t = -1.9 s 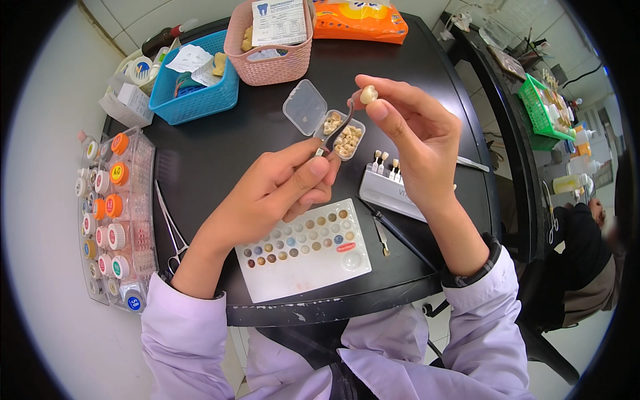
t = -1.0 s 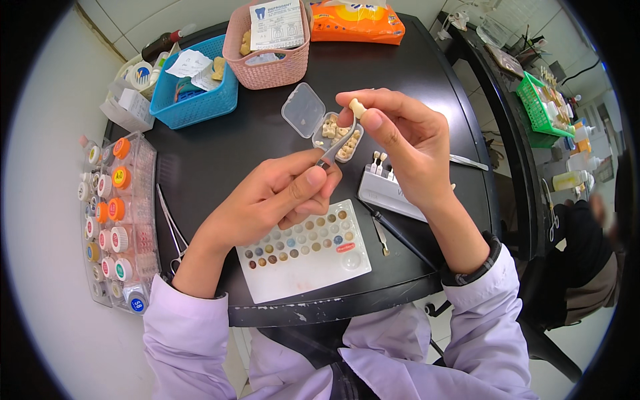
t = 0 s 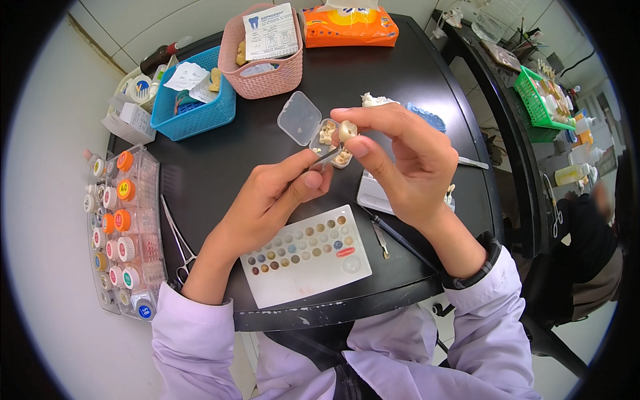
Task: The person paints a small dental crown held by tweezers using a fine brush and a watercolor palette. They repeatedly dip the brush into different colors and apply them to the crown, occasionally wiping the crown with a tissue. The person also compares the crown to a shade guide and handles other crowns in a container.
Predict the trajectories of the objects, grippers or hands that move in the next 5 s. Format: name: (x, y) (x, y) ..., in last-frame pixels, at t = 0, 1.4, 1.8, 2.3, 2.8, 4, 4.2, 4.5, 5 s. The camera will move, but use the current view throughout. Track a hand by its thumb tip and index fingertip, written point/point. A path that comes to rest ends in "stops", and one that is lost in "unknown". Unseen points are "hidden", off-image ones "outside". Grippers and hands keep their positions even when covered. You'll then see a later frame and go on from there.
ivory dental crown: (347, 131) (338, 128) (330, 159) (329, 94) (327, 91) (223, 301) (310, 334) (285, 330) (294, 325)
curved metal tweezers: (320, 161) (320, 164) (309, 170) (290, 132) (286, 133) (248, 340) (310, 352) (289, 350) (296, 346)
fine dark-handled brush: (402, 240) (402, 240) (402, 240) (402, 240) (402, 240) (412, 235) (419, 235) (424, 252) (386, 253)
single tooth shade tab: (380, 239) (380, 239) (380, 239) (380, 239) (380, 239) (380, 239) (380, 239) (380, 239) (366, 231)
left hand: (324, 176)/(319, 184) (320, 176)/(320, 190) (306, 176)/(319, 172) (295, 144)/(292, 145) (297, 146)/(292, 139) (248, 353)/(276, 345) (313, 360)/(323, 363) (290, 355)/(303, 359) (298, 350)/(310, 355)
right hand: (349, 143)/(346, 117) (356, 136)/(344, 105) (374, 122)/(365, 103) (373, 120)/(364, 105) (374, 117)/(366, 105) (409, 231)/(414, 222) (421, 241)/(421, 225) (429, 252)/(423, 235) (384, 235)/(386, 224)

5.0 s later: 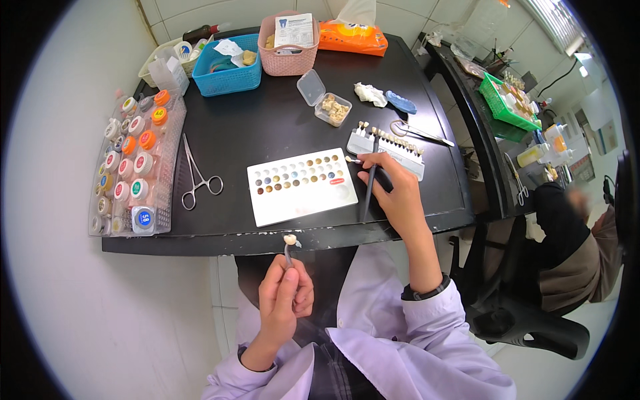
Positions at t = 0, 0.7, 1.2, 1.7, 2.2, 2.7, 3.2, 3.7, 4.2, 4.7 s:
ivory dental crown: (290, 239) (324, 244) (344, 239) (366, 212) (385, 221) (408, 173) (393, 150) (396, 148) (392, 146) (369, 193)
curved metal tweezers: (289, 264) (318, 267) (332, 264) (356, 245) (364, 248) (394, 199) (385, 174) (388, 173) (385, 173) (366, 220)
fine dark-handled brush: (370, 184) (400, 199) (416, 191) (436, 224) (440, 220) (416, 120) (397, 124) (392, 130) (393, 135) (469, 169)
single tooth shade tab: (355, 161) (389, 188) (394, 209) (400, 237) (399, 236) (386, 121) (369, 129) (365, 132) stops
left hand: (290, 267)/(301, 278) (320, 274)/(321, 289) (334, 266)/(337, 282) (391, 249)/(380, 245) (388, 247)/(376, 256) (407, 211)/(396, 176) (397, 187)/(370, 156) (399, 187)/(371, 151) (397, 186)/(370, 151) (390, 217)/(382, 216)
right hand: (368, 176)/(370, 164) (389, 193)/(401, 186) (397, 184)/(410, 181) (405, 217)/(427, 215) (409, 220)/(428, 215) (395, 110)/(405, 110) (376, 116)/(388, 115) (370, 125)/(383, 125) (374, 124)/(383, 124) (472, 152)/(459, 145)

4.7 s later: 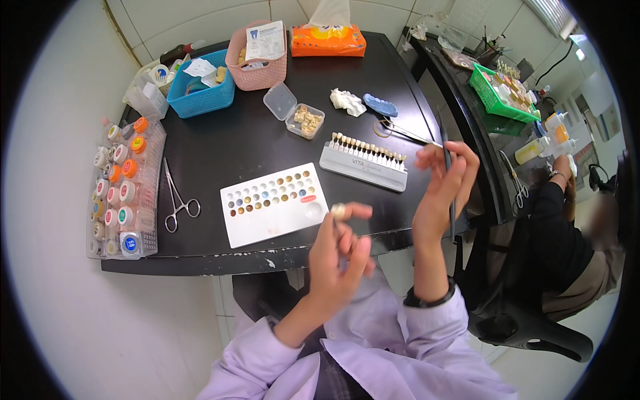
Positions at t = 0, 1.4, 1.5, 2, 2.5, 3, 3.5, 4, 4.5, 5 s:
ivory dental crown: (339, 211) (291, 246) (289, 246) (291, 247) (290, 245) (289, 240) (293, 277) (304, 321) (307, 336) (310, 339)
curved metal tweezers: (337, 240) (284, 263) (283, 262) (283, 263) (283, 261) (282, 257) (292, 297) (300, 341) (301, 356) (305, 357)
fine dark-handled brush: (450, 180) (381, 219) (380, 220) (380, 223) (379, 221) (378, 216) (352, 320) (366, 381) (373, 399) outside
left hand: (362, 237)/(355, 235) (284, 264)/(291, 280) (284, 264)/(291, 280) (283, 263)/(292, 281) (282, 261)/(292, 277) (282, 261)/(292, 277) (291, 300)/(307, 311) (297, 345)/(318, 342) (299, 359)/(320, 357) (301, 361)/(320, 359)
right hand: (455, 158)/(439, 151) (338, 218)/(341, 214) (337, 218)/(340, 214) (336, 218)/(340, 213) (336, 219)/(340, 211) (339, 215)/(342, 211) (323, 314)/(344, 294) (323, 368)/(345, 356) (334, 387)/(355, 375) (331, 389)/(352, 380)

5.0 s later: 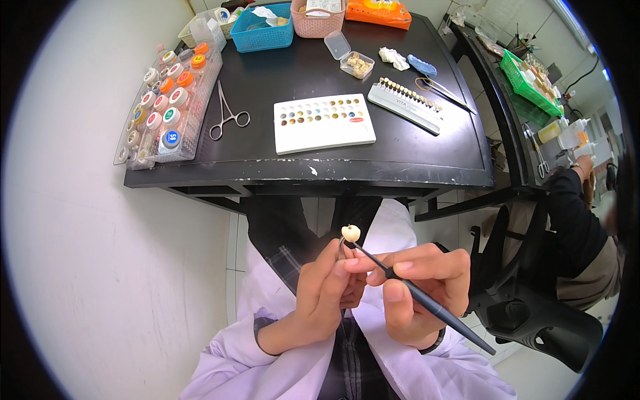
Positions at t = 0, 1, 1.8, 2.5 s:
ivory dental crown: (351, 233) (353, 237) (355, 224) (354, 219)
fine dark-handled brush: (424, 298) (432, 286) (419, 282) (423, 281)
right hand: (375, 283)/(403, 264) (386, 280)/(411, 259) (387, 267)/(409, 249) (389, 269)/(410, 245)

